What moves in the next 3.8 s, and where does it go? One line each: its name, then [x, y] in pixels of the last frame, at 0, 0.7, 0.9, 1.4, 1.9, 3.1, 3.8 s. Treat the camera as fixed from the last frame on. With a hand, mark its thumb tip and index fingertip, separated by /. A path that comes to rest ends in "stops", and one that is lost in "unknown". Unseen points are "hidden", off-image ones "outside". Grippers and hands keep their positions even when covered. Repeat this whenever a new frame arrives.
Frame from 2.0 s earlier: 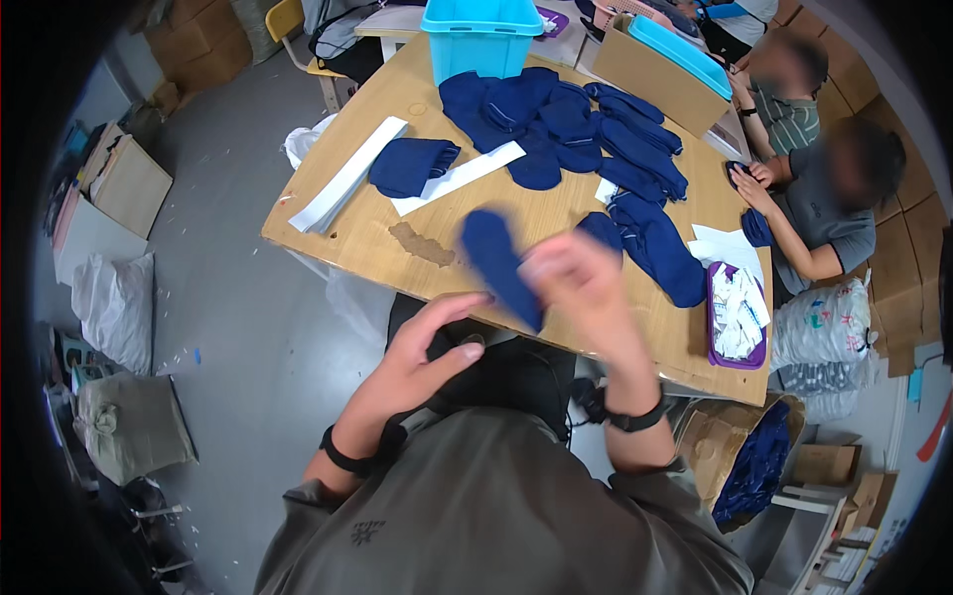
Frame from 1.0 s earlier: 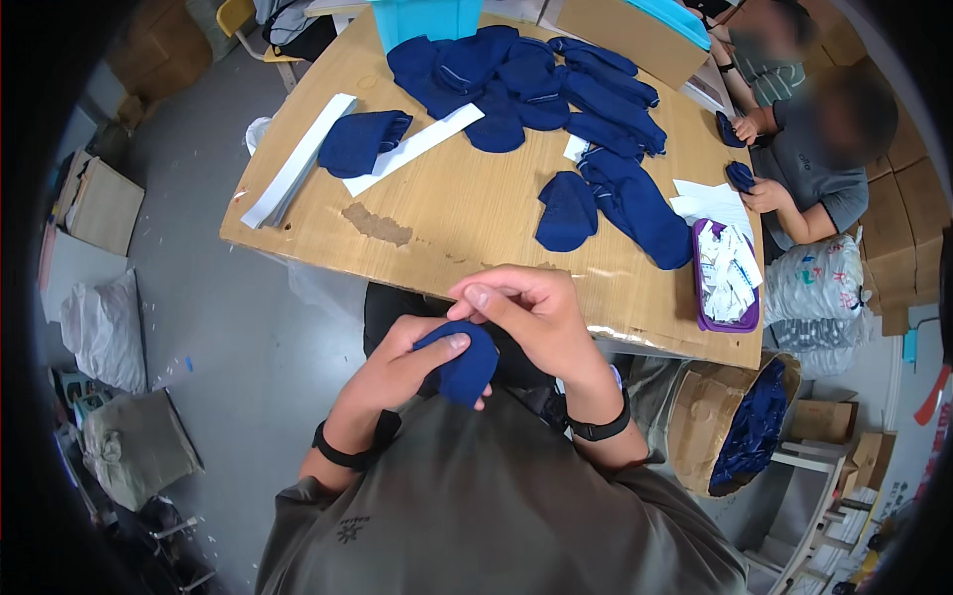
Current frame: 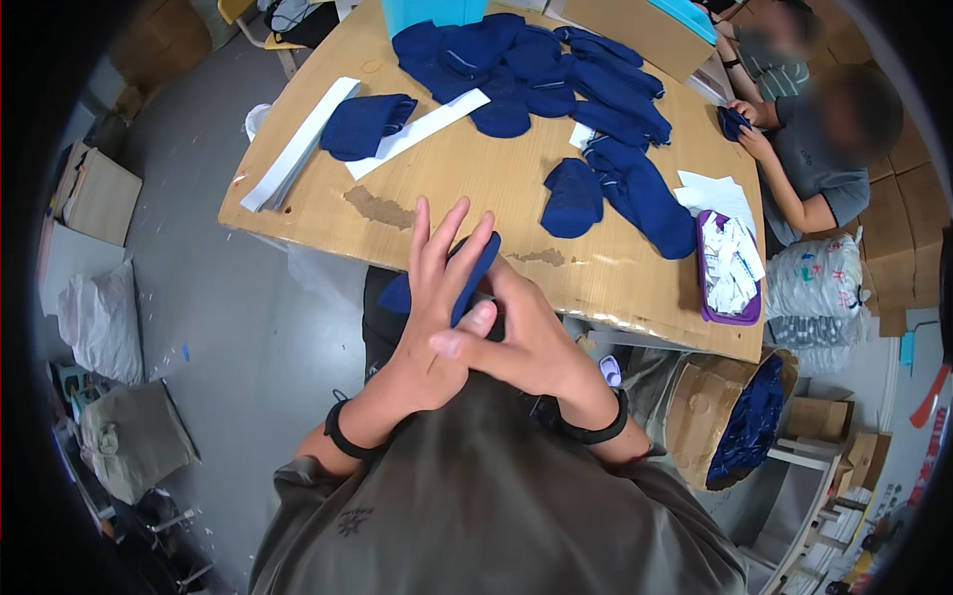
navy blue sock: [469, 275] [469, 373] [442, 326] [496, 198] stops
navy blue sock: [572, 198] [572, 198] [572, 198] [572, 198] [574, 188] [523, 322] [545, 325]
left hand: [497, 310]/[483, 223] [454, 419]/[492, 410] [369, 346]/[435, 330] [454, 269]/[444, 207] [517, 352]/[524, 328] [506, 379]/[486, 367] [497, 349]/[480, 342]
right hand: [441, 336]/[446, 265] [481, 329]/[468, 309] [499, 259]/[487, 258] [572, 139]/[582, 118] [570, 222]/[574, 219] [527, 340]/[509, 283] [537, 299]/[550, 304]

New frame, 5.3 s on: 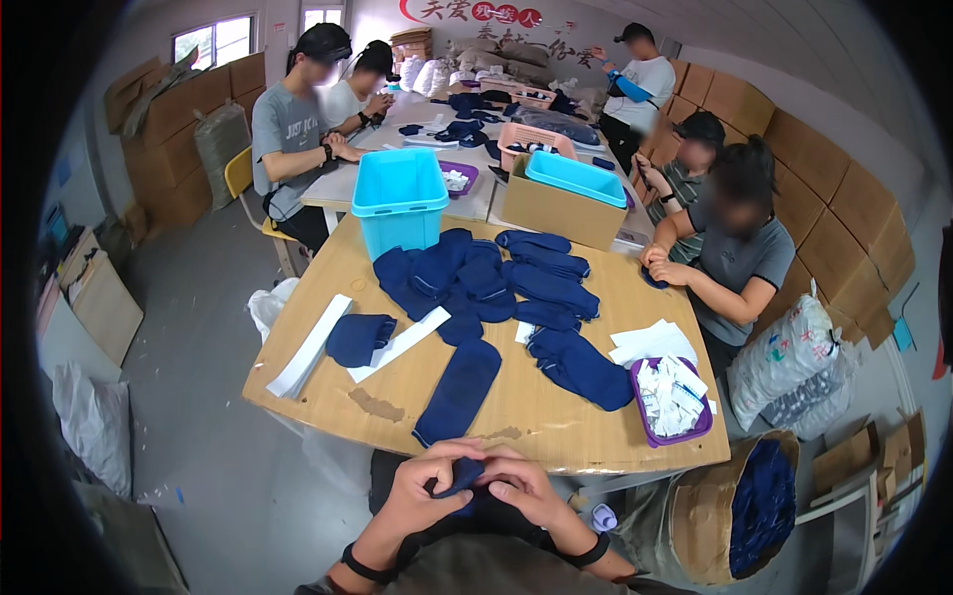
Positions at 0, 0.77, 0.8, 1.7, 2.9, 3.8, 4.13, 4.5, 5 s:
navy blue sock: [462, 479] [473, 509] [473, 510] [480, 505] [513, 490] [512, 485] [520, 473] [504, 471] [461, 436]
left hand: [473, 493]/[432, 491] [479, 500]/[460, 481] [479, 498]/[462, 479] [471, 505]/[457, 498] [504, 518]/[498, 513] [485, 527]/[497, 507] [481, 518]/[494, 500] [463, 517]/[471, 510] [435, 468]/[436, 457]
right hand: [489, 486]/[480, 478] [470, 532]/[486, 524] [471, 534]/[489, 526] [506, 497]/[507, 476] [526, 463]/[511, 455] [552, 425]/[543, 429] [576, 415]/[564, 414] [559, 422]/[547, 416] [499, 385]/[497, 395]

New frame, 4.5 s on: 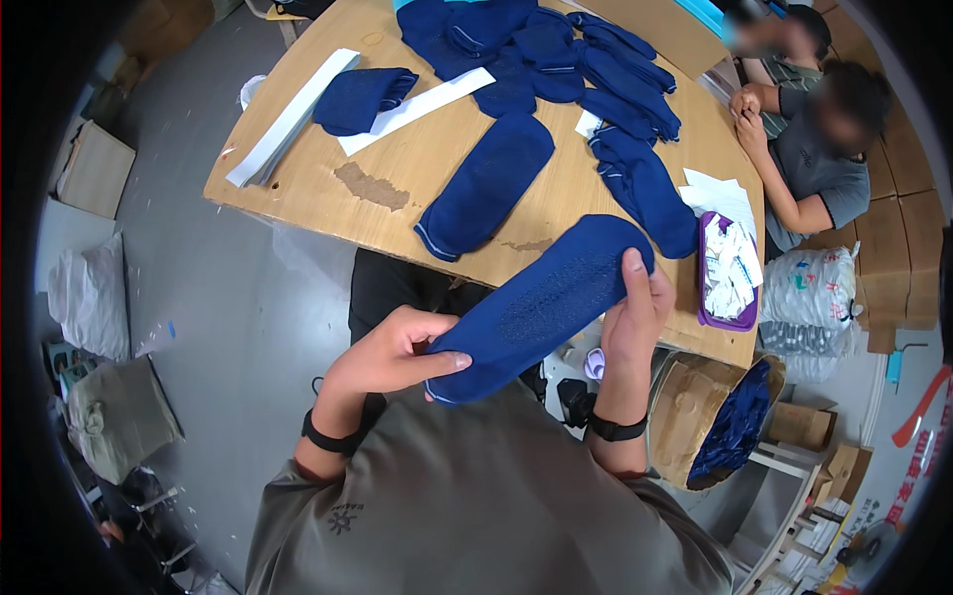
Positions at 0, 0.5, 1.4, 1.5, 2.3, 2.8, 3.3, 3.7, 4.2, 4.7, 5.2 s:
navy blue sock: [536, 308] [484, 244] [490, 186] [488, 186] [492, 182] [498, 175] [499, 174] [505, 169] [506, 170] [498, 173] [498, 173]
left hand: [467, 362]/[479, 352] [441, 284]/[444, 268] [440, 225]/[437, 213] [438, 225]/[436, 213] [441, 235]/[438, 217] [463, 232]/[456, 207] [452, 223]/[456, 214] [453, 209]/[461, 201] [454, 213]/[451, 204] [381, 162]/[376, 134] [391, 158]/[373, 115]
right hand: [621, 257]/[604, 243] [551, 182]/[542, 196] [529, 128]/[542, 133] [530, 127]/[545, 130] [543, 120]/[554, 126] [546, 116]/[553, 124] [549, 114]/[554, 121] [553, 113]/[561, 116] [560, 113]/[564, 117] stops

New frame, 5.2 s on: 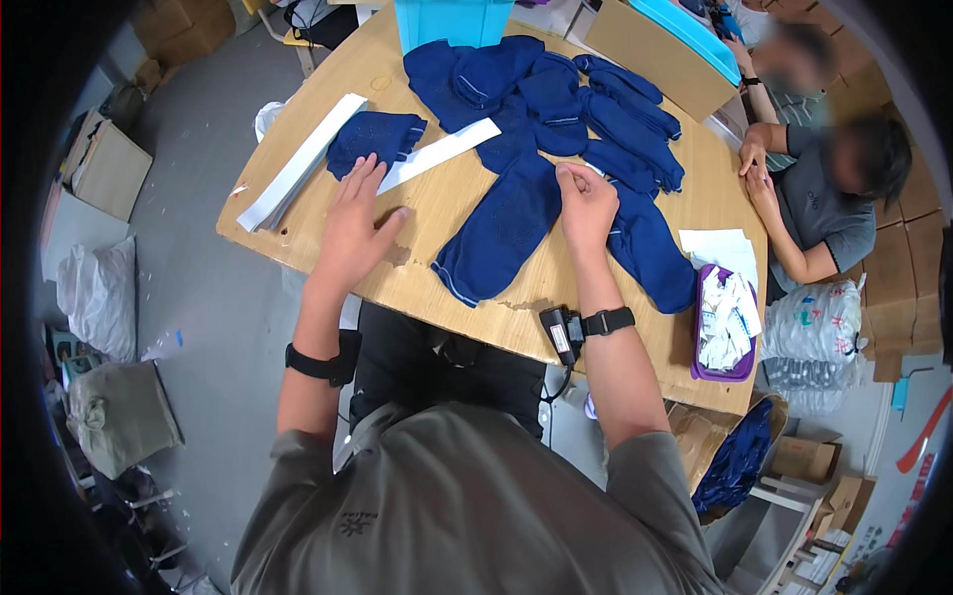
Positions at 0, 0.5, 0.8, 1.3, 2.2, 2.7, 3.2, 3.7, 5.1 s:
stack of folded navy socks: [374, 143] [385, 143] [390, 138] [401, 145] [386, 227] [374, 263] [367, 264] [374, 259] [383, 210]
left hand: [397, 208]/[380, 164] [385, 171]/[370, 124] [379, 158]/[374, 124] [388, 159]/[387, 124] [355, 230]/[369, 215] [373, 295]/[358, 258] [344, 289]/[350, 251] [347, 281]/[348, 251] [344, 241]/[348, 202]

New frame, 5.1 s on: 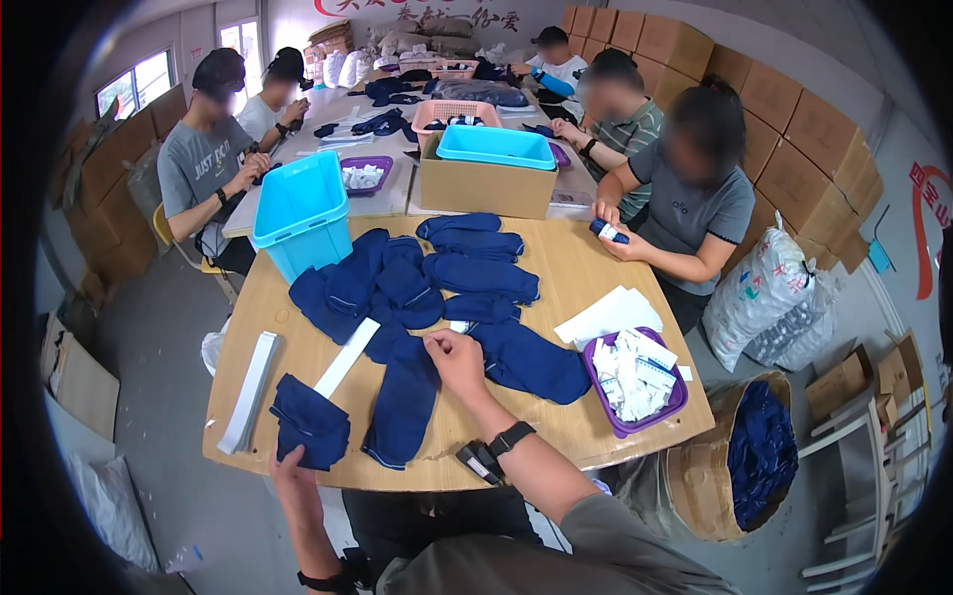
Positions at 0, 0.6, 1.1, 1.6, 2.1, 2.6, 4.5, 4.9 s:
navy blue sock: [404, 402] [404, 402] [404, 402] [404, 402] [406, 401] [401, 404] [476, 461] [476, 461]
stack of folded navy socks: [310, 422] [303, 396] [283, 362] [299, 364] stops
left hand: [297, 448]/[292, 418] [290, 423]/[285, 392] [270, 380]/[269, 354] [350, 435]/[352, 414] [391, 471]/[402, 447] [377, 468]/[389, 454] [383, 471]/[392, 453] [378, 450]/[378, 432]
right hand: [428, 339]/[430, 339] [429, 339]/[431, 338] [426, 335]/[426, 335] [433, 333]/[431, 335] [436, 337]/[435, 333] [424, 348]/[430, 342] [428, 352]/[433, 337] [421, 386]/[424, 369]

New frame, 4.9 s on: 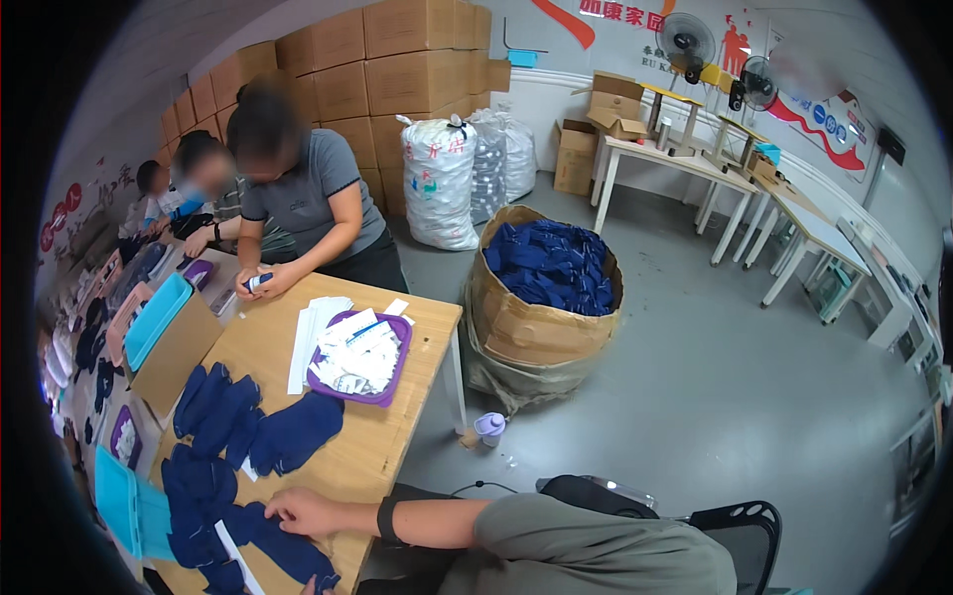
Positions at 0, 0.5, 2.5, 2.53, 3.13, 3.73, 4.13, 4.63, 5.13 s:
navy blue sock: [295, 553] [295, 553] [246, 572] [246, 572] [244, 564] [243, 562] [241, 565] [245, 567] [249, 572]
left hand: [328, 588]/[313, 579] [324, 580]/[310, 570] [343, 574]/[314, 570] [342, 574]/[317, 571] [342, 571]/[330, 568] [340, 569]/[330, 567] stops
right hand: [286, 524]/[273, 513] [312, 553]/[298, 543] [336, 560]/[322, 551] [336, 559]/[322, 551] [334, 557]/[322, 554] [348, 569]/[327, 561] [340, 559]/[328, 556] [337, 554]/[327, 550] [338, 553]/[328, 548]

